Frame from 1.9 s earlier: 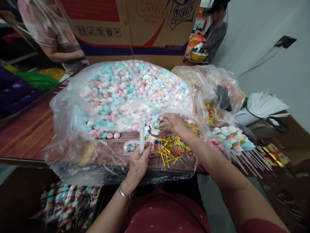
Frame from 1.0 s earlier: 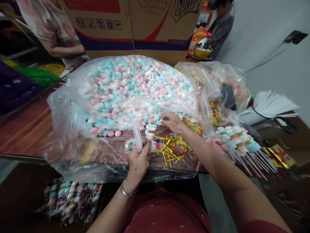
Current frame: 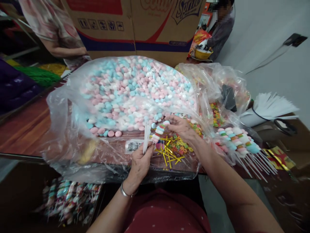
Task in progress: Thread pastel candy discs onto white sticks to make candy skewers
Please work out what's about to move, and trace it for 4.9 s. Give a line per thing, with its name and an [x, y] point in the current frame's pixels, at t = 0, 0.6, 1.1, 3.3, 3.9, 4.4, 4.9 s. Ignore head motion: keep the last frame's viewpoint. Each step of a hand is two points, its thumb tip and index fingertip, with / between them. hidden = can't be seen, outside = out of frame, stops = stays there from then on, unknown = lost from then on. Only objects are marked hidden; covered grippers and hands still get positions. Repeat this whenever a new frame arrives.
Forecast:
bunch of white sticks: [147, 137] [155, 137] [154, 137] [145, 137] [143, 139] [142, 141] [146, 138]
candy skewer with pink bottom disc: [159, 132] [164, 133] [164, 132] [161, 133] [165, 136] [185, 131] [260, 141]
right hand: [163, 126]/[164, 122] [169, 127]/[168, 121] [172, 127]/[168, 121] [157, 136]/[157, 127] [169, 132]/[163, 124] [177, 134]/[176, 125] [253, 140]/[249, 133]

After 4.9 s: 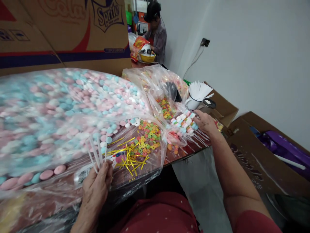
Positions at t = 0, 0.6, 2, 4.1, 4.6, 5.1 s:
bunch of white sticks: [96, 156] [95, 155] [80, 162] [96, 153] [110, 146] [113, 146]
candy skewer with pink bottom disc: [190, 118] [183, 117] hidden hidden hidden hidden
candy skewer with blue bottom disc: hidden hidden [92, 147] [109, 141] [118, 145] [121, 143]
blue candy disc: hidden hidden hidden [125, 135] [125, 130] [125, 128]
left hand: [112, 162]/[111, 163] [107, 159]/[110, 159] [95, 159]/[100, 162] [106, 159]/[111, 166] [112, 159]/[117, 165] [114, 158]/[120, 162]

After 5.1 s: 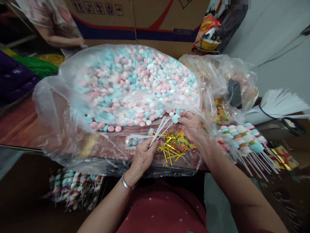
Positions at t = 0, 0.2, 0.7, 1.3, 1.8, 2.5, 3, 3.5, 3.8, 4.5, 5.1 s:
bunch of white sticks: [158, 131] [158, 130] [155, 131] [152, 130] [150, 130] [150, 129] [150, 129] [158, 132] [161, 134] [162, 133] [155, 131]
candy skewer with blue bottom disc: [165, 131] [165, 131] [163, 130] [160, 129] [159, 129] [158, 129] [158, 129] [164, 133] [166, 133] [166, 134] [161, 130]
blue candy disc: [175, 119] [174, 119] [169, 120] [157, 134] [156, 134] [156, 134] [156, 133] [162, 136] [163, 136] [163, 136] [159, 134]
left hand: [157, 141]/[159, 147] [157, 142]/[159, 146] [156, 142]/[158, 146] [155, 141]/[155, 147] [155, 141]/[156, 148] [153, 142]/[153, 150] [153, 142]/[153, 149] [157, 144]/[156, 152] [158, 144]/[157, 153] [158, 144]/[157, 152] [155, 143]/[156, 149]
right hand: [176, 119]/[180, 116] [175, 119]/[177, 117] [171, 122]/[168, 119] [159, 137]/[152, 132] [183, 117]/[179, 119] [182, 123]/[181, 127] [180, 130]/[179, 132] [175, 123]/[173, 120] [174, 124]/[173, 121] [174, 126]/[168, 124] [182, 116]/[178, 113]

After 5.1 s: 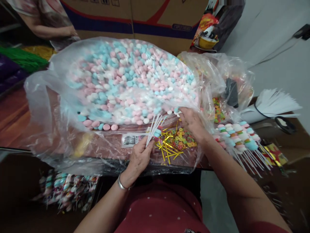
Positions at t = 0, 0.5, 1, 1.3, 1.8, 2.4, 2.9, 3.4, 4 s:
blue and white candy disc: hidden hidden hidden hidden [173, 119] [166, 124] [173, 119] [172, 120] [174, 117]
right hand: [180, 114]/[176, 111] [176, 113]/[173, 112] [175, 113]/[173, 111] [174, 115]/[171, 112] [176, 120]/[172, 118] [170, 125]/[166, 124] [174, 121]/[172, 119] [173, 122]/[170, 119] [173, 118]/[173, 116]

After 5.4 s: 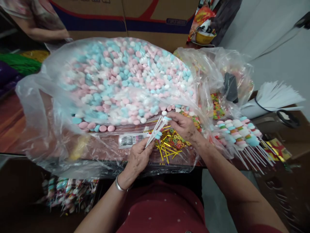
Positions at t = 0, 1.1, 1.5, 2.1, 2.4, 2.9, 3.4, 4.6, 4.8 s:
bunch of white sticks: [155, 130] [148, 128] [149, 127] [148, 128] [148, 128] [150, 129] [156, 135] [151, 130] [145, 130]
candy skewer with blue bottom disc: [161, 129] [156, 129] [157, 129] [156, 130] [157, 129] [158, 131] [164, 135] [159, 129] [155, 128]
blue and white candy disc: [166, 120] [159, 125] [159, 125] [159, 125] [160, 125] [161, 127] [168, 131] [161, 127] [157, 125]
left hand: [153, 143]/[156, 144] [149, 141]/[150, 147] [150, 141]/[149, 148] [150, 142]/[150, 148] [150, 142]/[151, 147] [151, 143]/[151, 149] [154, 146]/[155, 152] [151, 143]/[150, 151] [149, 142]/[150, 148]
right hand: [169, 123]/[164, 118] [180, 124]/[178, 126] [179, 130]/[177, 133] [181, 129]/[178, 131] [178, 137]/[176, 139] [180, 139]/[179, 143] [175, 127]/[175, 123] [180, 115]/[174, 110] [179, 113]/[177, 113]

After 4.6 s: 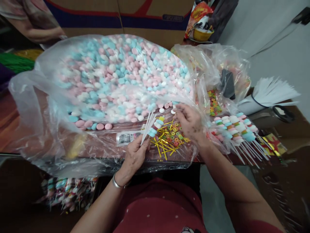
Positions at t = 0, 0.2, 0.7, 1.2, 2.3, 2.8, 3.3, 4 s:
bunch of white sticks: [148, 127] [142, 127] [143, 126] [143, 127] [149, 127] [149, 127] [145, 127] [140, 127]
right hand: [176, 112]/[171, 107] [176, 110]/[174, 110] [170, 108]/[166, 106] [169, 110]/[165, 107] [166, 116]/[159, 111] [162, 120]/[158, 117] [158, 123]/[159, 106] [150, 130]/[151, 122]

